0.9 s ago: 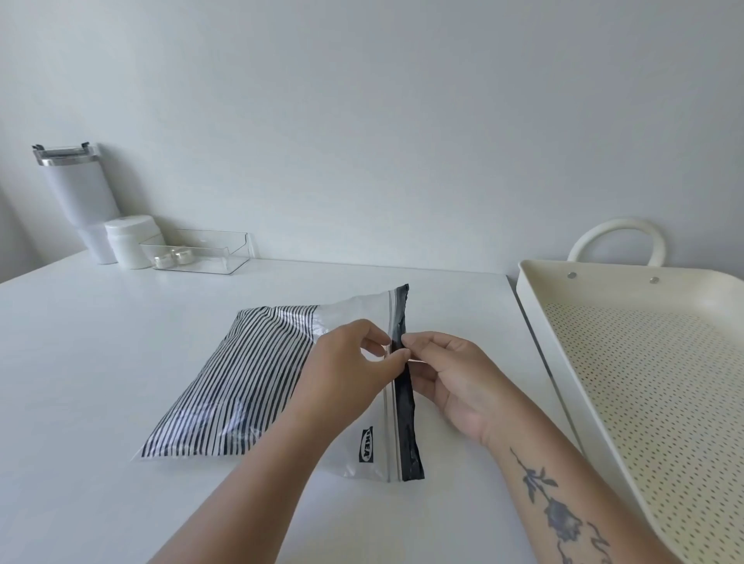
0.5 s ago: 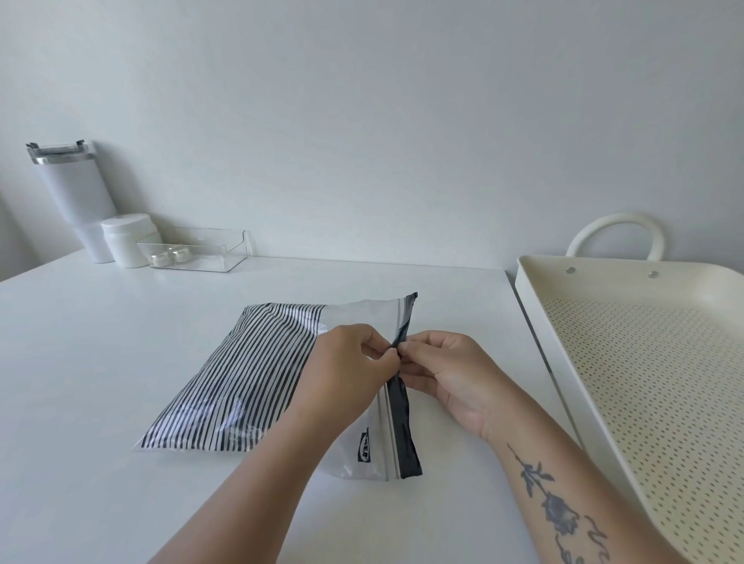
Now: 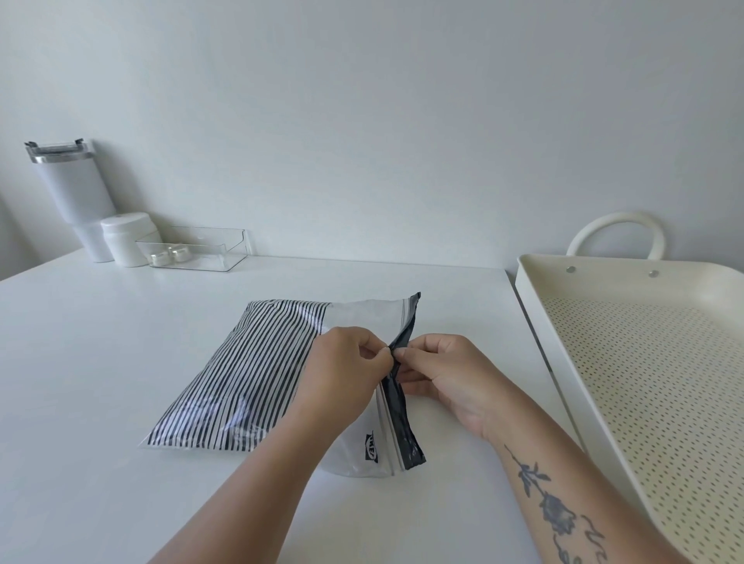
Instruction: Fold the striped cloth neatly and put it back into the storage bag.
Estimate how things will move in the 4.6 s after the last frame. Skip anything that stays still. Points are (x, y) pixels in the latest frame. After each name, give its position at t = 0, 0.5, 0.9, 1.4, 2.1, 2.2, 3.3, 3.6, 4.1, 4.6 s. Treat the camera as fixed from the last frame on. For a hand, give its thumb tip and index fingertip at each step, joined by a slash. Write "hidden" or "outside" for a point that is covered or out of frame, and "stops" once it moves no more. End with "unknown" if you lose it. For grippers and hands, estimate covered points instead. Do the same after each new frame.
striped IKEA zip storage bag: (305, 376) (308, 370) (314, 375) (327, 377) (338, 376) (339, 377) (366, 377) stops
left hand: (388, 351)/(392, 363) (379, 359)/(381, 367) (360, 320)/(369, 324) (281, 332)/(304, 335) (307, 342)/(310, 321) (307, 342)/(309, 323) (327, 352)/(327, 329) (327, 351)/(330, 329) (323, 352)/(322, 334) (336, 352)/(324, 326)
right hand: (395, 352)/(393, 363) (398, 368)/(399, 367) (435, 351)/(429, 336) (306, 318)/(308, 297) (325, 337)/(330, 314) (326, 338)/(330, 315) (375, 369)/(382, 333) (406, 338)/(418, 307) (372, 325)/(379, 300) (364, 365)/(370, 336)

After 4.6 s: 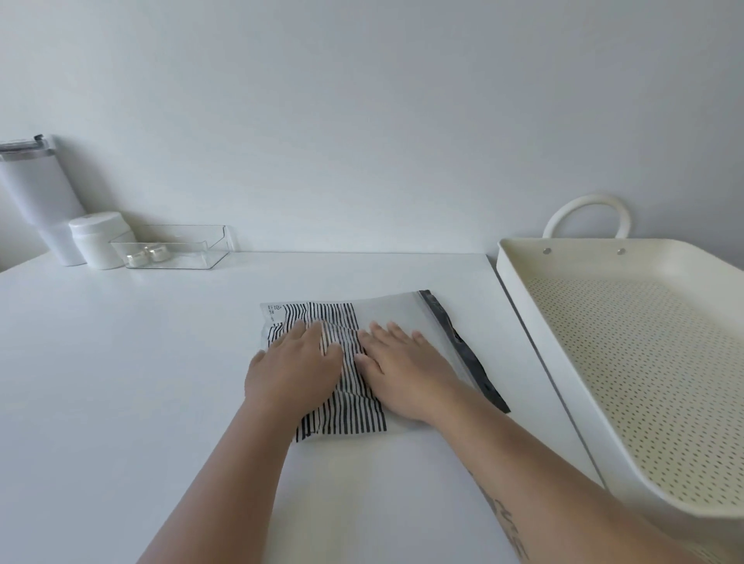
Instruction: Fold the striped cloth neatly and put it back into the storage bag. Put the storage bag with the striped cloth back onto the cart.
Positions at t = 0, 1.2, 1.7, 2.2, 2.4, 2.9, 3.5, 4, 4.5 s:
striped IKEA zip storage bag: (365, 363) (380, 369) (372, 368) (368, 375) (372, 371) (434, 218) outside (716, 338) (684, 355)
left hand: (331, 341)/(316, 317) (350, 350)/(352, 320) (383, 402)/(372, 365) (381, 441)/(389, 437) (361, 396)/(356, 397) (376, 102)/(375, 120) (695, 47)/(692, 66) (701, 366)/(683, 367) (670, 360)/(634, 325)
right hand: (360, 352)/(362, 324) (439, 383)/(445, 355) (457, 409)/(436, 385) (428, 434)/(418, 414) (431, 374)/(430, 382) (473, 117)/(469, 133) outside outside (711, 354)/(685, 336)

